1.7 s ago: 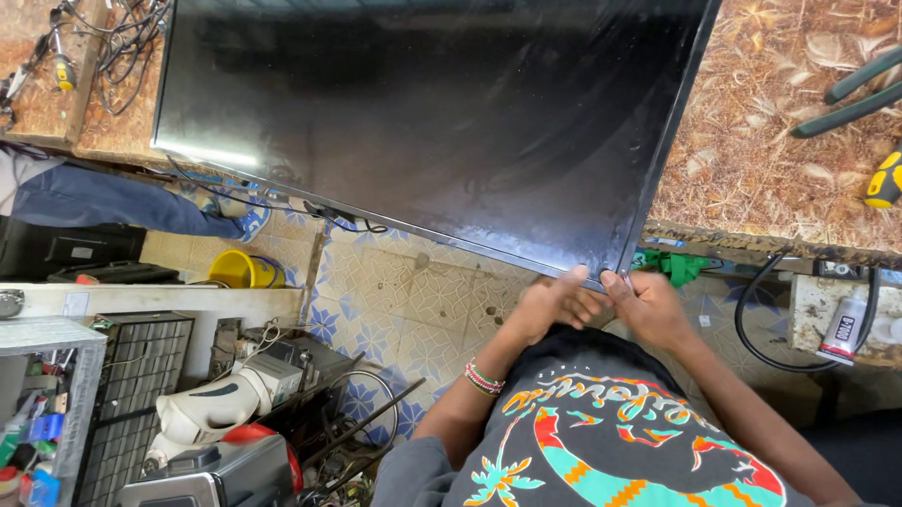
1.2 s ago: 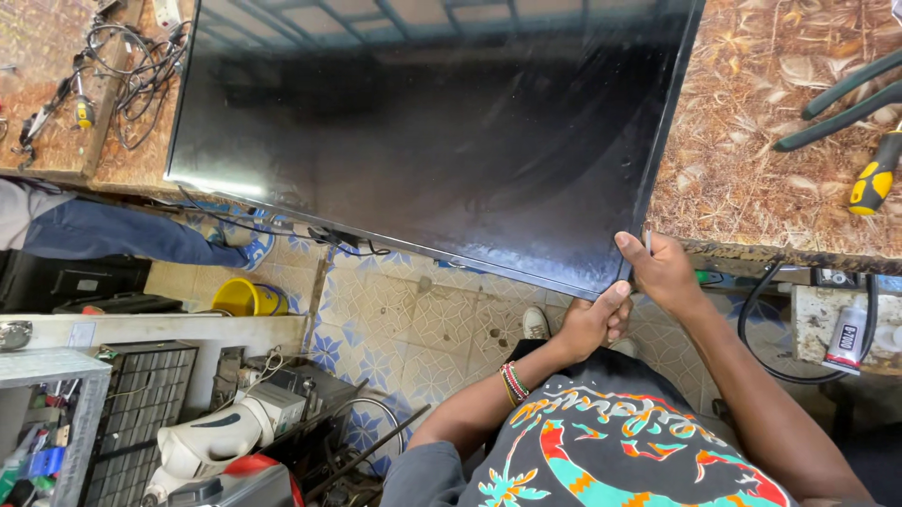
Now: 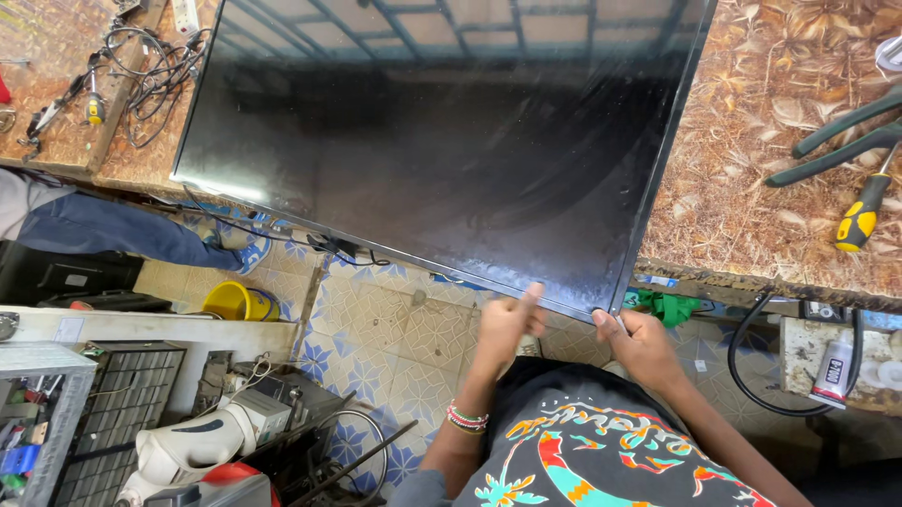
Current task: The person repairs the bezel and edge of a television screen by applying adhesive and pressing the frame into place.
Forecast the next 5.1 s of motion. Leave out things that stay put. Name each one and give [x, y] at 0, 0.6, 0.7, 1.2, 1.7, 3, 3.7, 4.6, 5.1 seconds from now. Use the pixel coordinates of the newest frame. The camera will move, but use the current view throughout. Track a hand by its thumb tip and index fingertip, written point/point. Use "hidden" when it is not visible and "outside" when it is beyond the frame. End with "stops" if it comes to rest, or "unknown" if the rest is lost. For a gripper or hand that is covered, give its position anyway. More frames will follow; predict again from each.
large black flat-screen television: [444, 113] [472, 118] [459, 124] [428, 143] [432, 139] [425, 138] [435, 136] [419, 139] [321, 95]
left hand: [538, 286]/[542, 317] [408, 261]/[408, 261] [376, 253]/[378, 254] [323, 230]/[327, 243] [326, 225]/[323, 243] [306, 218]/[298, 238] [313, 213]/[313, 212] [312, 221]/[331, 254] [332, 230]/[331, 231]
right hand: [596, 313]/[599, 339] [593, 320]/[614, 352] [590, 321]/[608, 356] [595, 320]/[611, 356] [594, 321]/[606, 356] [593, 322]/[612, 362] [601, 320]/[617, 358] unknown

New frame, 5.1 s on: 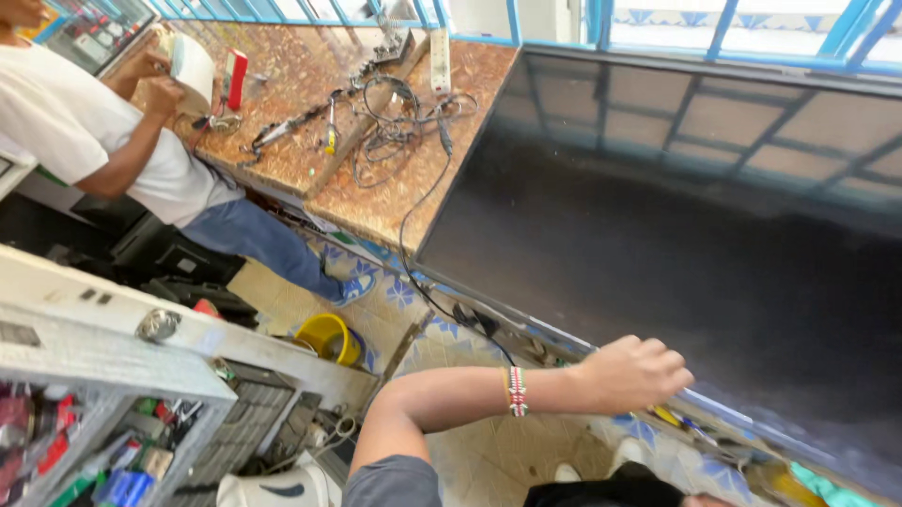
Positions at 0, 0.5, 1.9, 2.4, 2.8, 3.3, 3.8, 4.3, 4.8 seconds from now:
large black flat-screen television: [719, 218] [747, 232] [709, 255] [714, 264] [724, 258] [713, 255] [699, 254] stops
left hand: [668, 379]/[669, 382] [689, 381]/[687, 382] [637, 383]/[686, 383] [716, 424]/[731, 407] [733, 417]/[738, 403] [745, 426]/[765, 407] [654, 387]/[694, 380] [651, 382]/[707, 383] [741, 421]/[753, 402]

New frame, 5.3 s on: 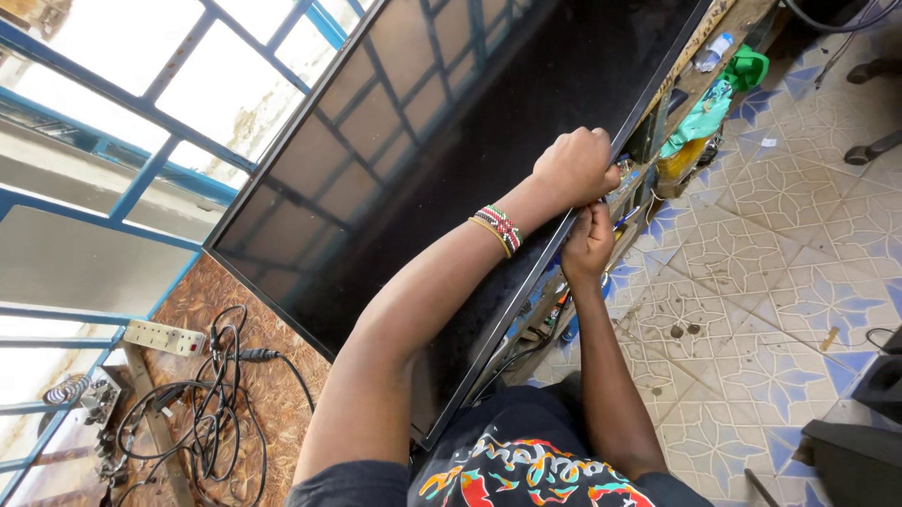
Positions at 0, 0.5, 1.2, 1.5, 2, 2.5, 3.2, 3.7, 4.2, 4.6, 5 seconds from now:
large black flat-screen television: [458, 155] [448, 171] [443, 196] [438, 197] [429, 208] [419, 217] [413, 170] [434, 184] [431, 158] [445, 154] [423, 156]
small clear-handled screwdriver: hidden hidden hidden hidden hidden hidden [562, 280] [562, 259] [492, 322] [465, 334] [466, 334]
left hand: [614, 169]/[591, 156] [561, 257]/[536, 238] [543, 300]/[523, 281] [531, 296]/[522, 286] [531, 305]/[510, 290] [492, 364]/[471, 346] [462, 400]/[458, 352] [462, 380]/[458, 353] [400, 432]/[397, 437] [410, 440]/[416, 437] [419, 449]/[427, 438]
right hand: [591, 209]/[576, 209] [540, 282]/[532, 280] [518, 324]/[513, 324] [527, 314]/[516, 316] [516, 337]/[502, 330] [488, 380]/[477, 381] [539, 242]/[548, 271] [535, 238]/[552, 272] [459, 376]/[441, 368] [440, 380]/[434, 391] [452, 390]/[438, 381]

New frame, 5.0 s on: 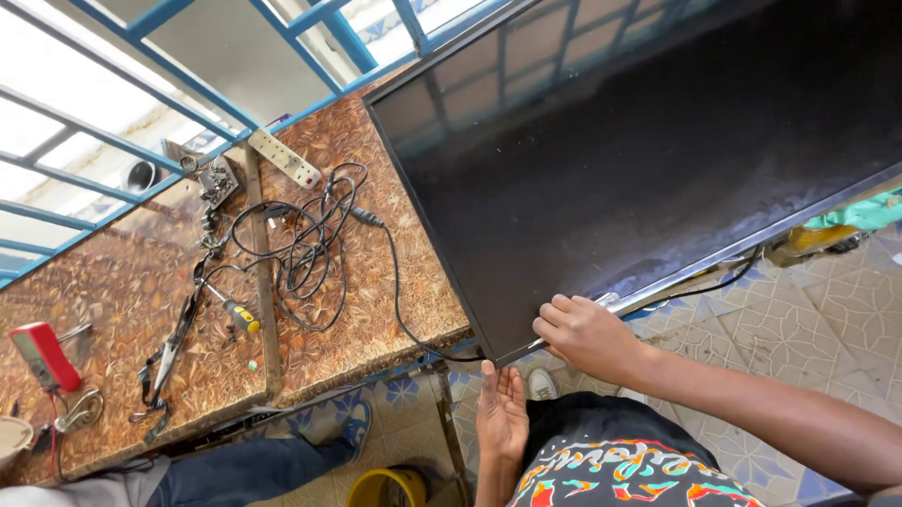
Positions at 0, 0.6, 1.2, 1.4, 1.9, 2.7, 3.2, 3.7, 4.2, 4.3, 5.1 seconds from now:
large black flat-screen television: [641, 127] [676, 120] [698, 97] [694, 93] [708, 76] [724, 71] [716, 86] [727, 82] [722, 83] [727, 82] [728, 74]
small clear-handled screwdriver: [592, 308] [589, 308] [577, 291] [572, 284] [548, 285] [558, 290] [679, 217] [602, 287] [590, 306] [583, 306] [555, 305]
left hand: [486, 371]/[493, 365] [492, 373]/[502, 362] [488, 354]/[487, 349] [485, 352]/[490, 355] [475, 346]/[487, 358] [477, 346]/[473, 352] [479, 350]/[478, 353] [489, 348]/[485, 351] [487, 348]/[483, 352] [489, 348]/[486, 351] [497, 343]/[487, 352]
right hand: [551, 345]/[549, 334] [546, 360]/[547, 337] [547, 317]/[552, 324] [538, 314]/[544, 318] [523, 324]/[524, 324] [550, 348]/[531, 327] [625, 186]/[623, 227] [571, 318]/[577, 304] [562, 342]/[558, 329] [555, 329]/[551, 332] [526, 335]/[534, 338]

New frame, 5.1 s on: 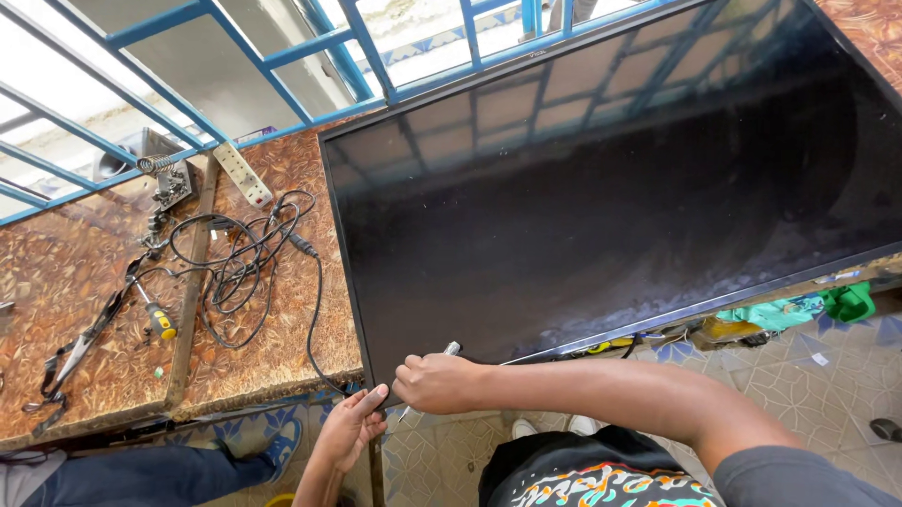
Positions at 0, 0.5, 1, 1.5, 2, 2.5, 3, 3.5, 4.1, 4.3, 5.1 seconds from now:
large black flat-screen television: [613, 183] [612, 181] [536, 198] [535, 213] [539, 216] [528, 231] [512, 212] [492, 239] [545, 226] [542, 230] [508, 222]
small clear-handled screwdriver: [443, 361] [441, 359] [442, 359] [441, 346] [438, 464] [436, 466] [486, 410] [489, 422] [487, 491] [468, 491] [374, 448]
left hand: [386, 388]/[376, 396] [385, 386]/[377, 398] [380, 390]/[376, 402] [367, 396]/[354, 410] [369, 401]/[360, 405] [357, 410]/[332, 427] [343, 420]/[333, 443] [17, 393]/[24, 378] [368, 445]/[375, 422] [377, 428]/[382, 406] [389, 432]/[392, 429]
right hand: [410, 385]/[416, 389] [415, 388]/[414, 388] [419, 410]/[411, 388] [416, 297]/[408, 319] [441, 420]/[419, 432] [441, 422]/[425, 429] [486, 362]/[470, 370] [497, 379]/[480, 389] [506, 447]/[478, 453] [492, 450]/[468, 450] [412, 434]/[411, 421]

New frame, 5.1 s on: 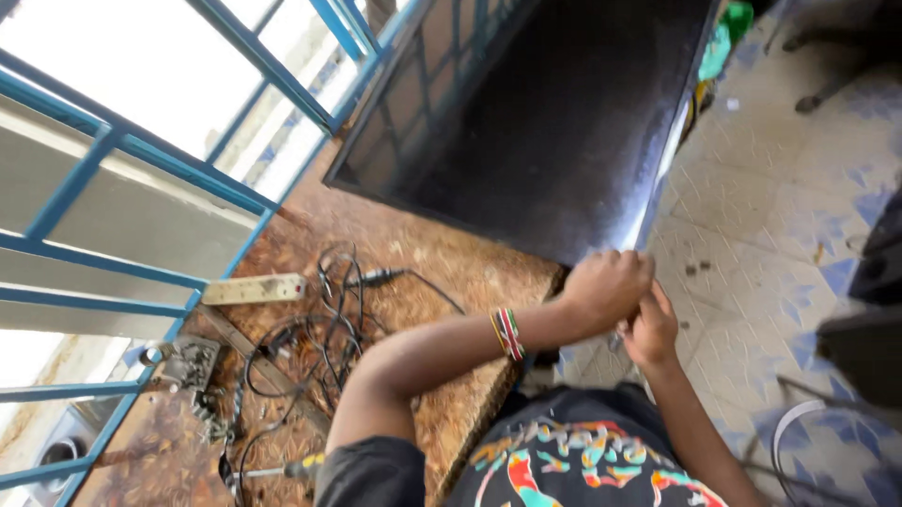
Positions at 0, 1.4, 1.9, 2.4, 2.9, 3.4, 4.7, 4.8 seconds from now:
large black flat-screen television: [543, 70] [532, 104] [531, 113] [532, 113] [533, 117] [538, 106] [568, 50] [554, 53]
small clear-handled screwdriver: [623, 330] [619, 322] [612, 317] [619, 306] [649, 304] [655, 306] [788, 195] [817, 183]
left hand: [637, 275]/[636, 270] [650, 279]/[628, 254] [637, 262]/[628, 246] [647, 264]/[627, 240] [617, 299]/[623, 259] [628, 289]/[615, 267] [707, 166]/[684, 132] [717, 119]/[698, 82]
right hand: [641, 279]/[626, 277] [631, 289]/[619, 283] [627, 287]/[619, 286] [630, 276]/[613, 284] [652, 271]/[642, 274] [634, 261]/[640, 274] [783, 147]/[762, 158] [811, 143]/[787, 151]

